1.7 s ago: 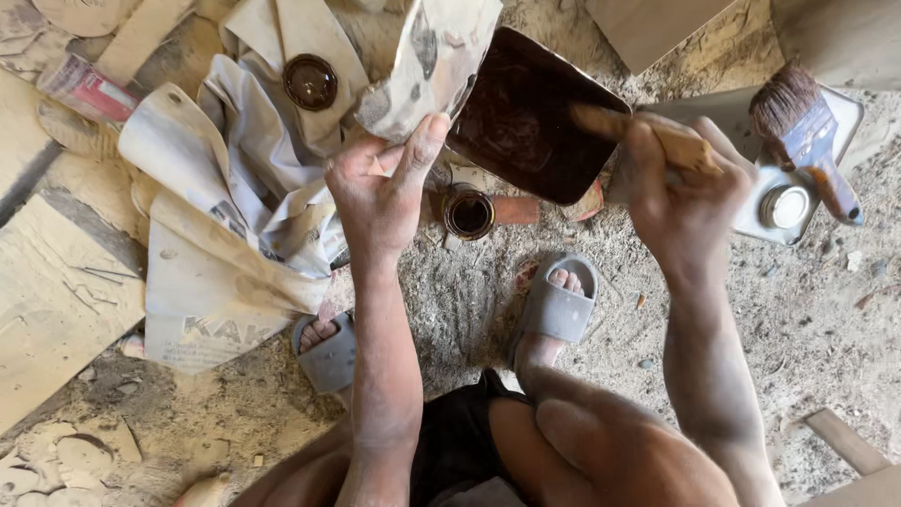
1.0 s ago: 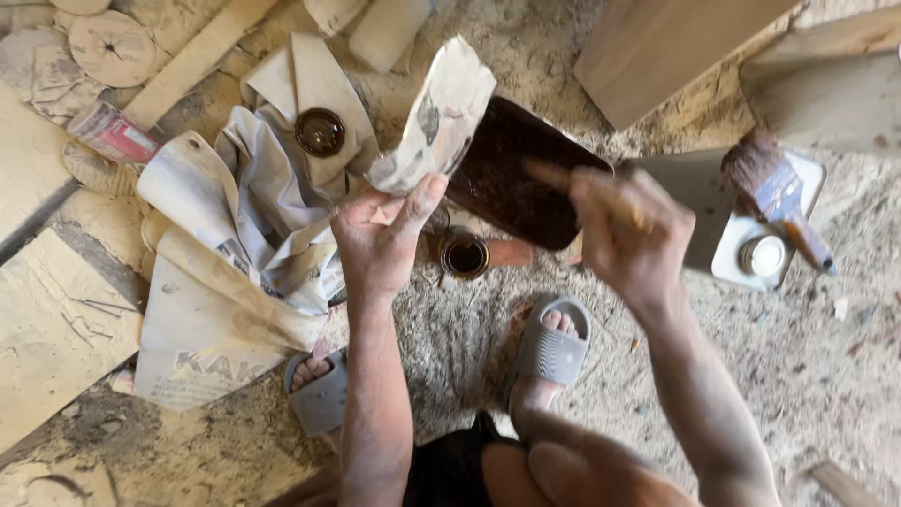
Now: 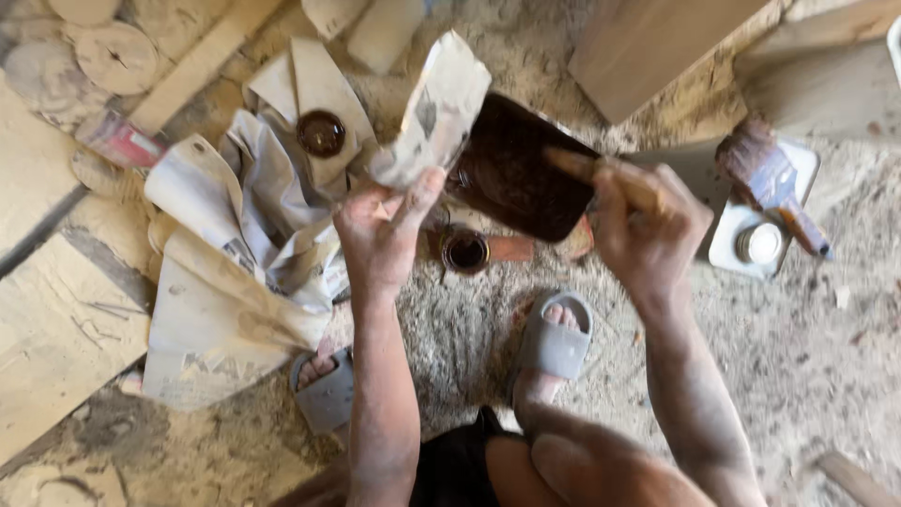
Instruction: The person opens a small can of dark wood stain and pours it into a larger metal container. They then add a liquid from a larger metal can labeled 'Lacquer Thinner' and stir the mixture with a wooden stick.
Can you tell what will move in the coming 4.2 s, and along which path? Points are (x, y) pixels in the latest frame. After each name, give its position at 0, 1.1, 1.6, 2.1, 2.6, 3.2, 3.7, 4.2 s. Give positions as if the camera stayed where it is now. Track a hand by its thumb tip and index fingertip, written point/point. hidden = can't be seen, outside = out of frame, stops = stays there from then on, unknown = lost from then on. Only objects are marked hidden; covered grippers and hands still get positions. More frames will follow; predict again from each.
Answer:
wooden stirring stick: (598, 173) (592, 206) (596, 175) (663, 206) (702, 178) (713, 187) (681, 220) (662, 194)
large rectangular tin with cut-open top flap: (507, 158) (511, 158) (505, 163) (526, 166) (495, 155) (498, 156) (513, 157) (510, 155)
left hand: (433, 171)/(428, 152) (433, 175)/(428, 158) (434, 173)/(429, 154) (462, 202)/(430, 164) (360, 149)/(371, 141) (345, 130)/(368, 135) (352, 136)/(369, 133) (355, 139)/(369, 140)
right hand: (613, 187)/(610, 189) (615, 188)/(604, 199) (615, 174)/(610, 169) (762, 223)/(742, 233) (894, 306)/(868, 305) (873, 322)/(863, 320) (738, 227)/(732, 223) (688, 207)/(677, 211)

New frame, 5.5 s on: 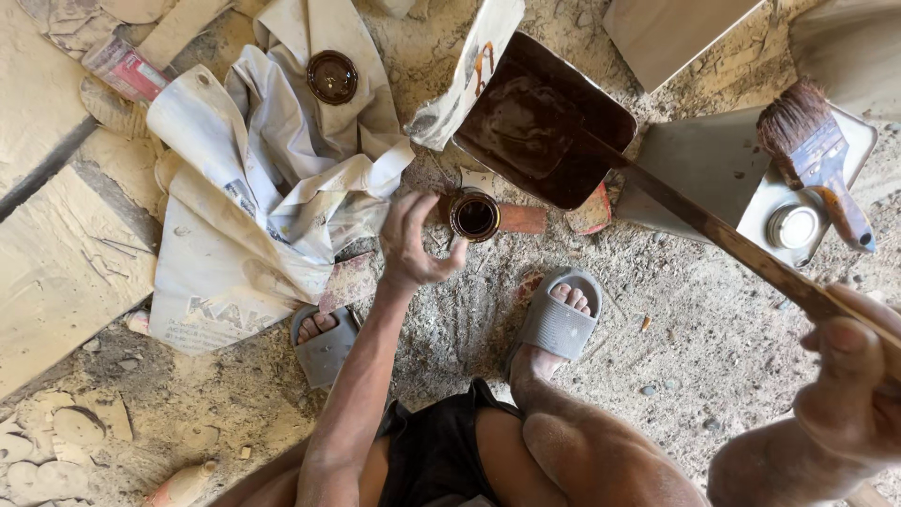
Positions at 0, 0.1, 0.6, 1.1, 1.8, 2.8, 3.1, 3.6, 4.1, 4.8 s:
wooden stirring stick: (732, 242) (734, 242) (742, 230) (730, 211) (635, 268) (654, 249) (667, 248) (618, 296) (643, 259) (629, 249)
small wood stain can: (473, 215) (473, 215) (474, 213) (451, 193) (467, 191) (458, 185) (458, 183) (464, 190) (471, 191) (472, 195)
left hand: (460, 236)/(430, 196) (475, 249)/(431, 199) (490, 239)/(457, 185) (480, 209)/(424, 168) (496, 207)/(427, 162) (498, 204)/(414, 156) (495, 205)/(416, 155) (486, 191)/(441, 165) (487, 204)/(466, 169) (506, 215)/(439, 171)
right hand: (859, 336)/(833, 317) (860, 343)/(839, 345) outside/(882, 312) outside/(881, 330) (710, 301)/(696, 302) (792, 274)/(755, 288) (806, 281)/(769, 296) (657, 310)/(656, 308) (708, 276)/(694, 273) (752, 274)/(723, 284)

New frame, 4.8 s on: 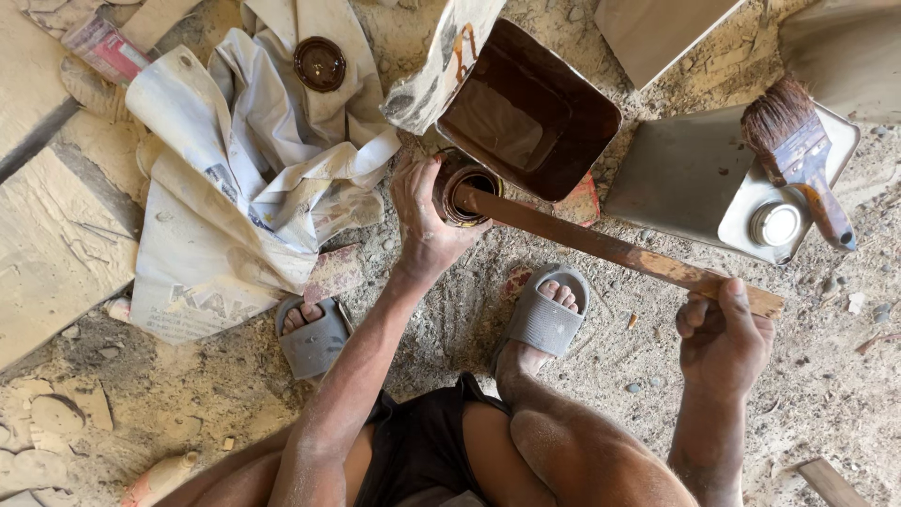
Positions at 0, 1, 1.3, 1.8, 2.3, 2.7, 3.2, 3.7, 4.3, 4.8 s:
wooden stirring stick: (619, 252) (627, 162) (602, 136) (621, 109) (530, 55) stops
small round can lid: (320, 63) (320, 63) (320, 63) (320, 63) (320, 63) (320, 63) (318, 31) (265, 71) (404, 211) (465, 189)
left hand: (499, 212)/(433, 163) (480, 203)/(418, 159) (479, 206)/(419, 160) (471, 221)/(413, 170) (286, 164)/(241, 85) (259, 177)/(221, 131) (234, 171)/(212, 155) (218, 144)/(213, 111) (381, 218)/(389, 156) (470, 212)/(454, 140)
right hand: (740, 283)/(710, 291) (662, 180)/(658, 175) (603, 120)/(604, 122) (631, 95)/(636, 117) (413, 240)/(417, 158) (314, 83)/(326, 21) (310, 61)/outside (263, 93)/outside (384, 230)/(450, 160) (493, 225)/(552, 187)

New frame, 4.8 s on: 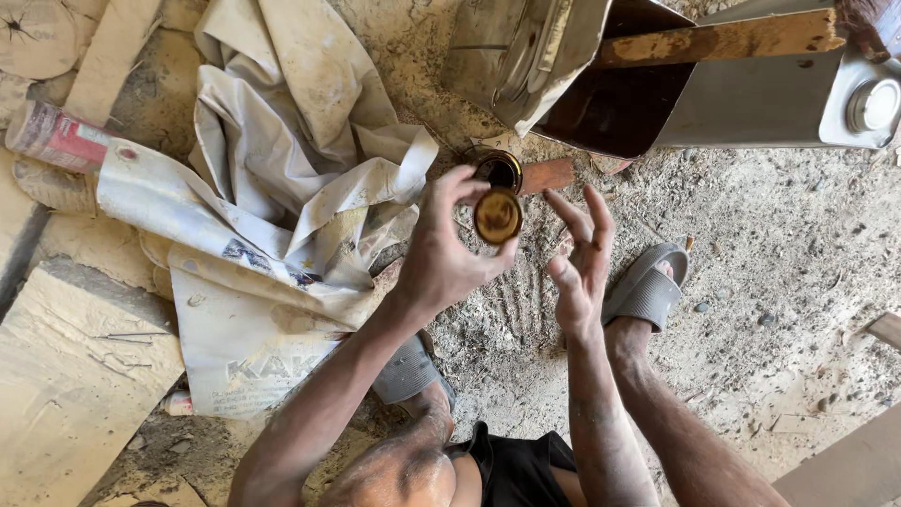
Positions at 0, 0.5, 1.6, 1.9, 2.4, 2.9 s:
small wood stain can: (496, 170) (495, 178) (171, 258) outside outside outside
small round can lid: (497, 217) (504, 178) (136, 332) outside outside hidden
left hand: (511, 240)/(471, 170) (511, 203)/(509, 134) (118, 363)/(129, 271) outside outside (262, 408)/(271, 336)
right hand: (554, 260)/(594, 189) (542, 220)/(577, 183) (228, 306)/(233, 217) outside outside (663, 210)/(661, 175)

